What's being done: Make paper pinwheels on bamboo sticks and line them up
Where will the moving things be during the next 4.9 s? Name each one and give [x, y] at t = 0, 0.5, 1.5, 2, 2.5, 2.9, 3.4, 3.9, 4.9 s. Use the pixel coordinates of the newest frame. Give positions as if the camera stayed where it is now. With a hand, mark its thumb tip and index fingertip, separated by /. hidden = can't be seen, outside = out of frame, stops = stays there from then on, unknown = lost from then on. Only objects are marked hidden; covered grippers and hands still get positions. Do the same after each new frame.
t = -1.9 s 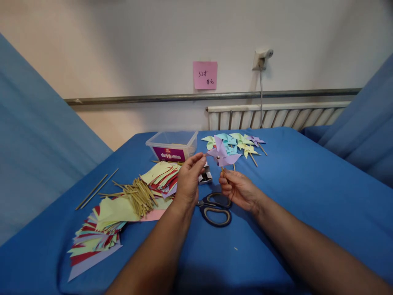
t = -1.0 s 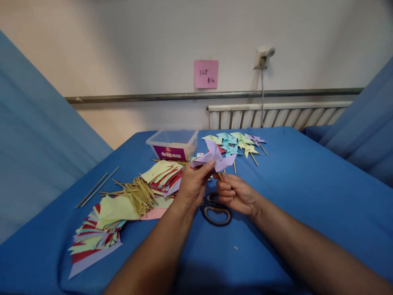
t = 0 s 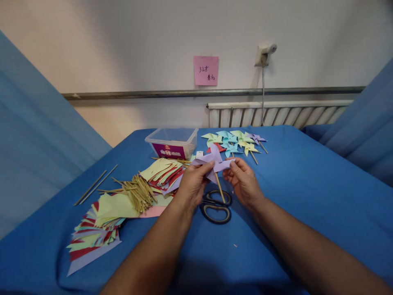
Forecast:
purple paper pinwheel on a bamboo stick: [214, 163] [212, 162] [216, 167] [219, 166] [222, 166] [224, 165] [224, 165] [223, 168] [221, 172]
left hand: [218, 161]/[215, 159] [216, 161]/[213, 162] [220, 166]/[219, 162] [223, 167]/[222, 164] [226, 168]/[222, 166] [220, 162]/[221, 167] [224, 166]/[222, 169] [215, 157]/[218, 164] [220, 166]/[222, 161]
right hand: [229, 164]/[228, 161] [220, 174]/[225, 162] [222, 170]/[227, 167] [229, 162]/[229, 164] [226, 166]/[225, 168] [226, 165]/[225, 163] [226, 165]/[224, 163] [225, 167]/[222, 164] [221, 172]/[218, 170]

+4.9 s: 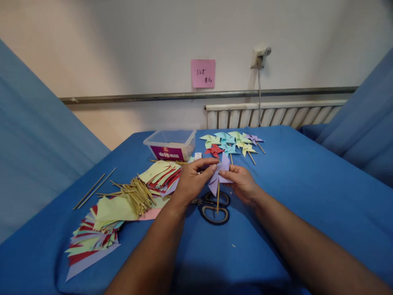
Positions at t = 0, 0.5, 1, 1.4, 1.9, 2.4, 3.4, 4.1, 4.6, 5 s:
purple paper pinwheel on a bamboo stick: [219, 173] [219, 175] [219, 176] [219, 175] [220, 169] [221, 166] [243, 135] [265, 137] [265, 137] [268, 139]
left hand: [218, 167]/[219, 162] [213, 172]/[220, 167] [211, 175]/[218, 171] [211, 173]/[219, 170] [212, 165]/[211, 165] [226, 179]/[224, 177] [213, 161]/[210, 161] [225, 176]/[222, 177] [225, 177]/[223, 178] [225, 180]/[226, 181]
right hand: [219, 173]/[216, 171] [219, 176]/[216, 174] [218, 177]/[215, 175] [219, 176]/[215, 174] [223, 167]/[219, 165] [222, 167]/[221, 167] [244, 156]/[244, 160] [269, 147]/[269, 149] [270, 146]/[270, 149] [259, 146]/[258, 145]

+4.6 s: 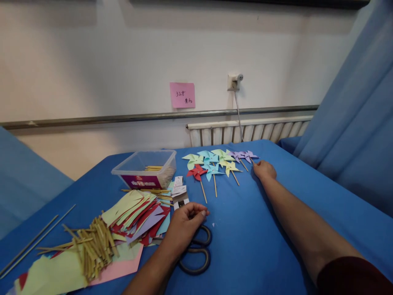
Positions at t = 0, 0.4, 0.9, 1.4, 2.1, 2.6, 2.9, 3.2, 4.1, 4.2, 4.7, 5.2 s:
pale yellow paper square with diagonal cuts: [122, 206] [122, 206] [122, 206] [138, 200] [134, 189] [179, 204] [193, 203] [195, 196] [173, 198] [176, 200] [185, 204] [188, 204]
left hand: [208, 211]/[207, 211] [208, 215]/[210, 215] [167, 199]/[170, 195] [139, 206]/[140, 209] [127, 193]/[130, 188] [171, 196]/[168, 193] [180, 198]/[183, 190] [194, 205]/[195, 195] [174, 197]/[174, 188] [175, 198]/[176, 189] [189, 204]/[191, 197] [195, 211]/[191, 190]
right hand: [255, 164]/[256, 166] [243, 167]/[242, 166] [198, 206]/[199, 201] [198, 212]/[196, 209] [192, 220]/[189, 218] [196, 202]/[191, 202] [201, 198]/[199, 193] [206, 193]/[204, 195] [206, 213]/[198, 212] [200, 214]/[192, 208] [198, 210]/[198, 214] [201, 207]/[202, 212]

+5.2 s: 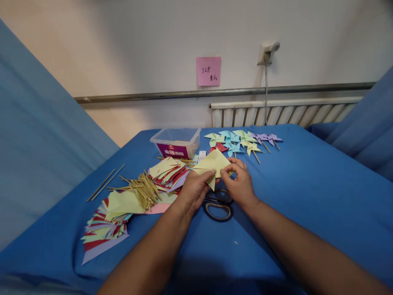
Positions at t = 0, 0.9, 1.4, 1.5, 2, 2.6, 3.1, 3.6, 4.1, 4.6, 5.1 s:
pale yellow paper square with diagonal cuts: [213, 166] [213, 166] [214, 167] [214, 168] [213, 168] [214, 168] [214, 168] [221, 178] [222, 184] [220, 173] [214, 169]
left hand: [219, 171]/[215, 157] [217, 169]/[217, 162] [219, 171]/[216, 158] [220, 171]/[217, 158] [221, 173]/[218, 158] [221, 173]/[218, 159] [220, 172]/[218, 161] [220, 182]/[218, 174] [220, 187]/[220, 176] [223, 175]/[216, 176] [216, 172]/[213, 173]
right hand: [223, 170]/[223, 175] [223, 172]/[223, 176] [223, 172]/[223, 177] [223, 172]/[223, 177] [223, 172]/[223, 177] [223, 173]/[223, 177] [222, 172]/[223, 177] [228, 165]/[234, 150] [219, 183]/[218, 171] [222, 170]/[226, 165] [223, 174]/[228, 157]

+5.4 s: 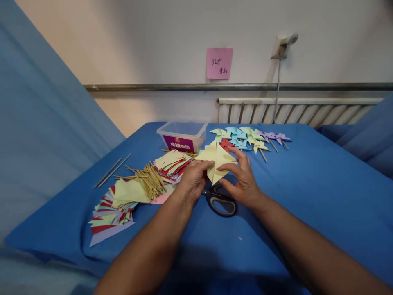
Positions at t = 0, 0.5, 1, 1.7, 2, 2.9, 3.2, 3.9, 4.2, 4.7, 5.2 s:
pale yellow paper square with diagonal cuts: [216, 161] [218, 162] [220, 164] [220, 164] [220, 164] [225, 169] [227, 175] [228, 164] [226, 165] [216, 160] [218, 165]
left hand: [218, 163]/[218, 160] [224, 167]/[220, 168] [227, 168]/[220, 171] [227, 168]/[221, 171] [227, 169]/[221, 172] [224, 172]/[218, 174] [224, 178]/[220, 180] [229, 168]/[229, 164] [230, 168]/[228, 163] [214, 162]/[215, 155] [218, 166]/[220, 160]
right hand: [223, 178]/[219, 171] [227, 171]/[230, 175] [227, 173]/[229, 175] [228, 171]/[230, 176] [228, 172]/[230, 176] [228, 165]/[231, 159] [224, 175]/[227, 164] [228, 162]/[230, 158] [227, 164]/[230, 160] [229, 170]/[234, 151] [222, 173]/[220, 173]

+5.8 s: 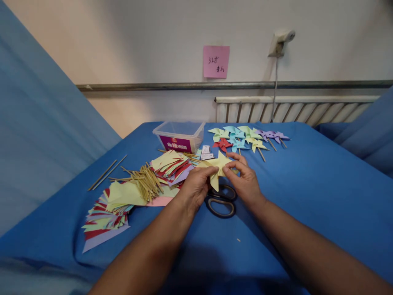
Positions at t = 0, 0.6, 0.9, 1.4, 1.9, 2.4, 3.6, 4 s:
pale yellow paper square with diagonal cuts: [219, 167] [217, 168] [215, 162] [217, 165] [219, 168] [219, 169] [222, 180] [224, 167]
left hand: [221, 169]/[221, 164] [221, 169]/[220, 164] [214, 165]/[215, 158] [220, 169]/[219, 165] [223, 169]/[221, 166] [224, 170]/[222, 166] [222, 183]/[220, 176] [222, 168]/[221, 166]
right hand: [225, 169]/[224, 172] [223, 169]/[223, 172] [220, 174]/[222, 172] [220, 172]/[222, 174] [223, 170]/[228, 175] [223, 170]/[227, 175] [222, 179]/[222, 168] [225, 164]/[229, 161]

